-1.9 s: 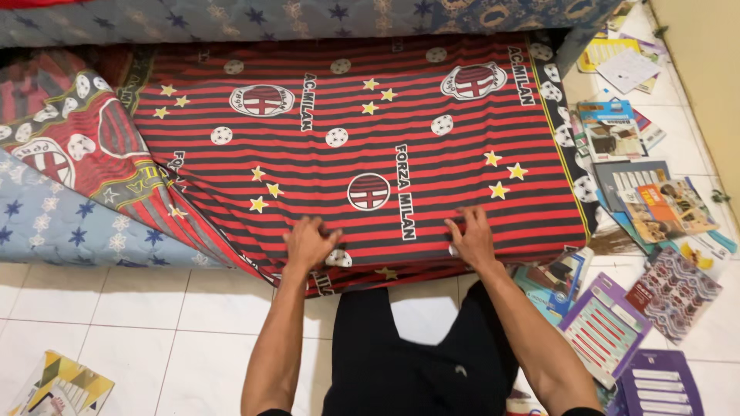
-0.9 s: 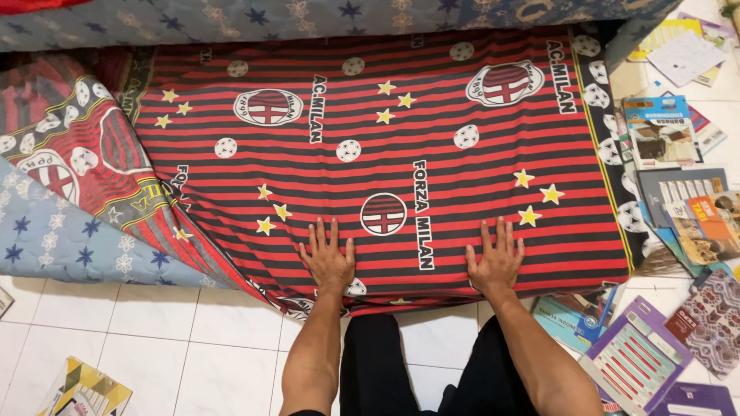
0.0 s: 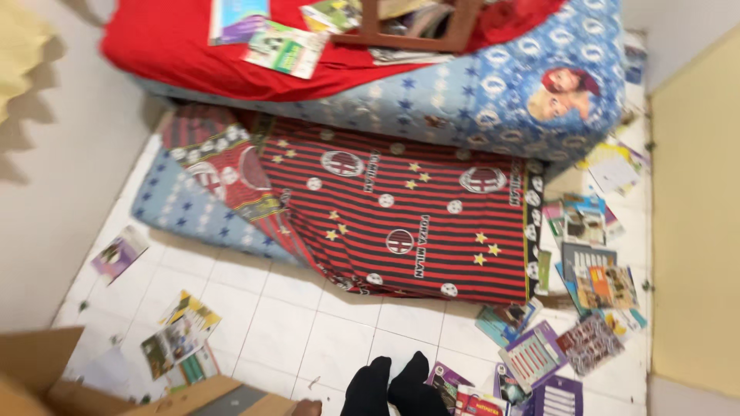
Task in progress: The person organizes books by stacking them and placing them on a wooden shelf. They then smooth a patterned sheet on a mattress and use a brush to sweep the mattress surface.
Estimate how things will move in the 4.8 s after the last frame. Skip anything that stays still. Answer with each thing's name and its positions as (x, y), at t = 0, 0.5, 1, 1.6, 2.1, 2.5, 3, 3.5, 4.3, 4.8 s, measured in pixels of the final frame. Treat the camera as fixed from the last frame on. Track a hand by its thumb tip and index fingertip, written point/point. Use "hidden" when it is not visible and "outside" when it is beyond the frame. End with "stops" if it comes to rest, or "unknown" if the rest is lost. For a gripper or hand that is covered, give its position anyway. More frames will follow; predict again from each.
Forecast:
left hand: (326, 379)/(320, 391) (306, 352)/(303, 350) (209, 405)/outside (186, 384)/(191, 390) (132, 343)/(139, 350) (98, 303)/(105, 311) (40, 247)/(50, 249) (37, 214)/(46, 217) (12, 168)/(23, 172) (14, 165)/(21, 170)
right hand: (487, 347)/(490, 358) (389, 296)/(390, 303) (355, 352)/(364, 358) (259, 286)/(270, 291) (172, 234)/(186, 235) (208, 235)/(215, 244) (169, 231)/(180, 238) (154, 249)/(161, 262) (111, 182)/(120, 192) (64, 233)/(72, 238)

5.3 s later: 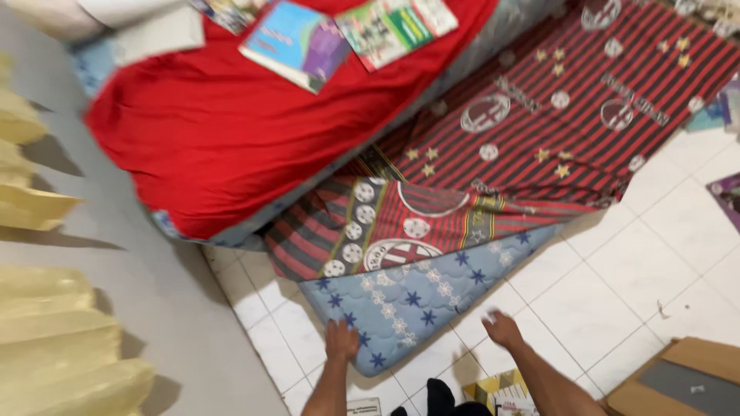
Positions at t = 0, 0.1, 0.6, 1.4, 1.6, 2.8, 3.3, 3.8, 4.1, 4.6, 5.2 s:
red and black striped AC Milan sheet: (526, 133) (526, 133) (526, 133) (497, 121) (502, 119) (514, 141) (508, 134) (504, 145) (481, 149) (479, 165) (474, 166)
left hand: (356, 326)/(344, 318) (359, 300)/(345, 286) (357, 277)/(339, 264) (358, 275)/(340, 262) (360, 275)/(343, 262) (359, 279)/(349, 269) (373, 278)/(381, 263) (353, 331)/(352, 317) (364, 357)/(360, 331) (368, 334)/(361, 337) (356, 337)/(344, 326)
right hand: (477, 316)/(486, 310) (458, 285)/(466, 273) (420, 243)/(429, 225) (423, 231)/(429, 225) (418, 206)/(430, 195) (426, 298)/(440, 290) (424, 335)/(424, 319) (410, 311)/(426, 315) (417, 329)/(416, 322) (391, 344)/(399, 337) (397, 357)/(383, 353)

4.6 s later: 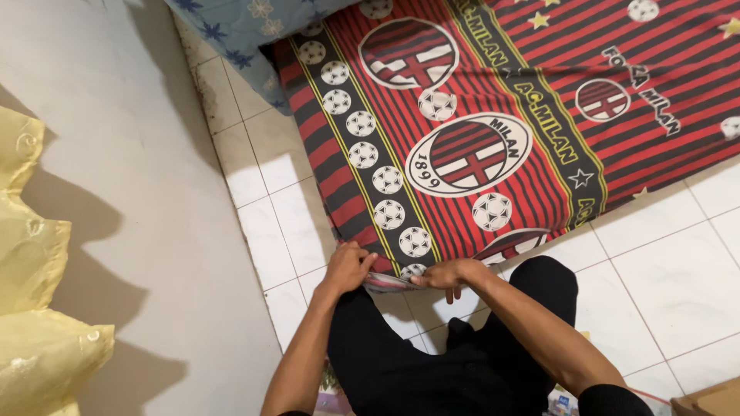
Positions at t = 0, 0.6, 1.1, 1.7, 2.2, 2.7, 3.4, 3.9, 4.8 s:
red and black striped AC Milan sheet: (601, 52) (582, 62) (606, 37) (653, 12) (672, 0) outside outside outside outside
left hand: (380, 257)/(369, 262) (359, 265)/(346, 249) (354, 269)/(340, 251) (350, 215)/(341, 197) (390, 232)/(382, 224) (387, 257)/(393, 249) (399, 281)/(383, 278) (384, 290)/(373, 291) (330, 213)/(331, 218)
right hand: (411, 279)/(422, 279) (412, 309)/(392, 299) (405, 311)/(404, 298) (446, 249)/(444, 232) (460, 232)/(462, 231) (470, 238)/(465, 234) (504, 233)/(487, 249) (489, 240)/(479, 253) (578, 199)/(573, 207)

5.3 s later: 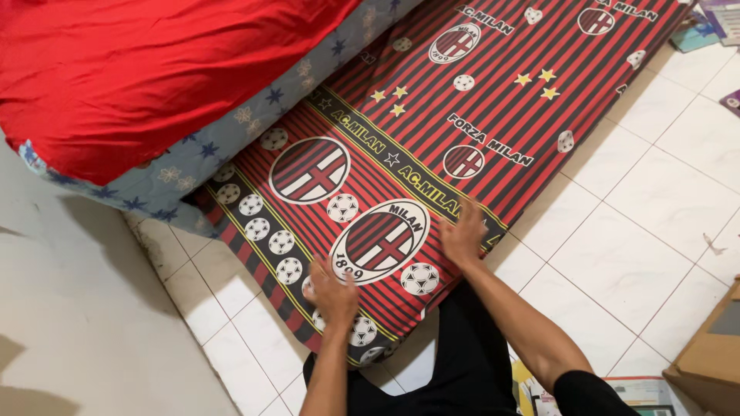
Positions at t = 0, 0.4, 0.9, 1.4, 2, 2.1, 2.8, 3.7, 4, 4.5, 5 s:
red and black striped AC Milan sheet: (488, 72) (490, 63) (482, 63) (482, 64) (483, 68) (483, 67) (477, 52) stops
left hand: (348, 275)/(327, 261) (316, 286)/(284, 279) (316, 286)/(283, 281) (316, 288)/(283, 282) (343, 287)/(329, 266) (345, 286)/(335, 264) (346, 253)/(329, 220) (380, 7)/(351, 43) (450, 9)/(413, 55) (425, 115)/(414, 141) outside
right hand: (444, 221)/(463, 200) (442, 230)/(457, 209) (438, 214)/(455, 199) (437, 216)/(455, 200) (439, 216)/(456, 199) (438, 217)/(452, 198) (428, 199)/(430, 176) outside outside outside outside

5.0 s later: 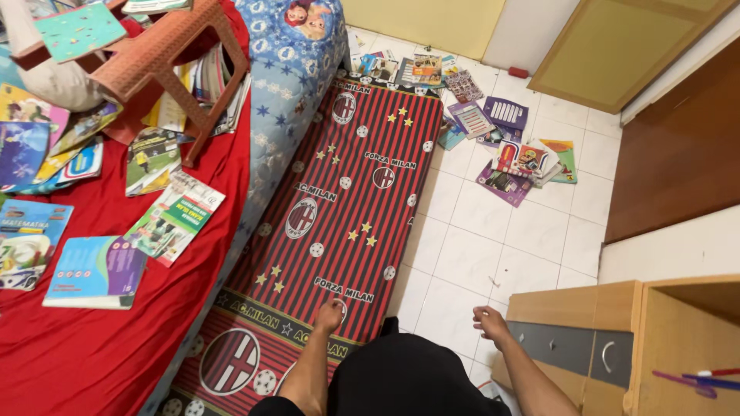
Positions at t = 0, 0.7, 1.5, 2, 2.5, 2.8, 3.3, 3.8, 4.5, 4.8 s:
stick broom with blue handle: hidden hidden (419, 80) (419, 80) (419, 80) (419, 80) (419, 80) (420, 88) (438, 95) (445, 88)
light blue Bahasa Indonesia textbook: (450, 133) (450, 133) (450, 133) (450, 133) (450, 133) (450, 133) (450, 133) (450, 133) (439, 99) (448, 109)
left hand: (343, 298)/(344, 296) (391, 237)/(386, 246) (414, 163)/(413, 169) (433, 86)/(430, 92) (467, 119)/(462, 124) (455, 140)/(449, 144) (443, 141)/(432, 139) (437, 140)/(429, 137) (469, 124)/(461, 124) (474, 124)/(467, 122)
right hand: (470, 305)/(469, 306) (524, 224)/(520, 231) (539, 99)/(536, 107) (515, 66)/(509, 66) (495, 88)/(493, 92) (480, 119)/(479, 120) (471, 135)/(470, 131) (470, 136)/(468, 132) (468, 127)/(467, 128) (469, 103)/(466, 110)

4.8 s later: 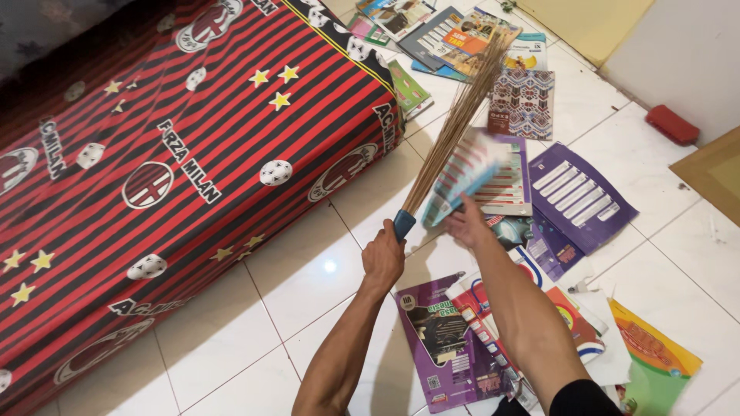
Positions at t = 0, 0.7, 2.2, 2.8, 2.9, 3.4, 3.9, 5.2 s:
stick broom with blue handle: (451, 136) (374, 73) (146, 124) (139, 155) (59, 207) (196, 131) outside (193, 188)
light blue Bahasa Indonesia textbook: (465, 179) (490, 173) stops
left hand: (404, 243)/(389, 229) (339, 192)/(318, 145) (117, 213)/(103, 194) (102, 264)/(73, 236) (64, 297)/(19, 275) (157, 231)/(146, 219) (48, 355)/outside (148, 341)/(119, 307)
right hand: (462, 193)/(457, 201) (425, 176)/(443, 163) (274, 115)/(293, 81) (269, 118)/(288, 81) (268, 117)/(287, 80) (263, 124)/(282, 86) (226, 148)/(226, 108) (177, 214)/(166, 183)

